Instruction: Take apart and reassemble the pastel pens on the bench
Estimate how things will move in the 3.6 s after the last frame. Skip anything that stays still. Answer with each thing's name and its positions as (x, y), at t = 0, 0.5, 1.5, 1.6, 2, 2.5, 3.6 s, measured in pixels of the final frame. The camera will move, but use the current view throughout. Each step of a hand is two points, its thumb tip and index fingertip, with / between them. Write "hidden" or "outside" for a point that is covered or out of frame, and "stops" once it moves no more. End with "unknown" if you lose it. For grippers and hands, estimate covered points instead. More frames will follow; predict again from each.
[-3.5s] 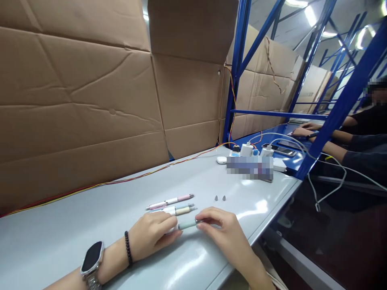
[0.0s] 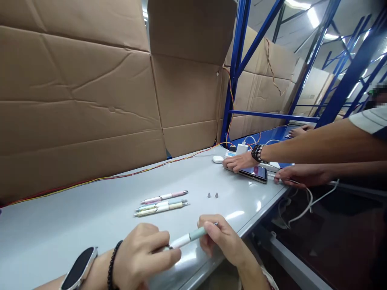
mint green and white pen: (186, 238) (189, 245) (169, 192) stops
pale yellow and white pen: (162, 209) (162, 209) (162, 209) (172, 211) (172, 210) (168, 223) (168, 227)
silver pen tip cone: (209, 195) (209, 195) (209, 195) (210, 198) (200, 206) (189, 216) (192, 220)
left hand: outside/(180, 258) (175, 275)/(180, 269) (168, 212)/(168, 209) (169, 214)/(167, 212) (168, 215)/(166, 217) (170, 222)/(168, 224) (172, 227)/(170, 229)
right hand: (203, 221)/(209, 242) (183, 257)/(203, 263) (214, 200)/(208, 195) (214, 200)/(208, 198) (205, 207)/(200, 206) (194, 216)/(188, 215) (190, 221)/(189, 226)

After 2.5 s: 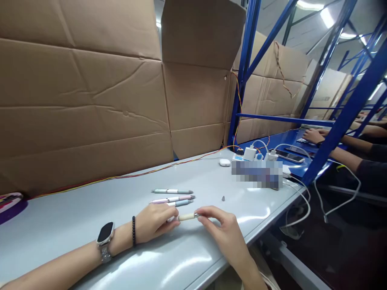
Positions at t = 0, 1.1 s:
right hand: (201, 216)/(194, 215) (196, 221)/(196, 226)

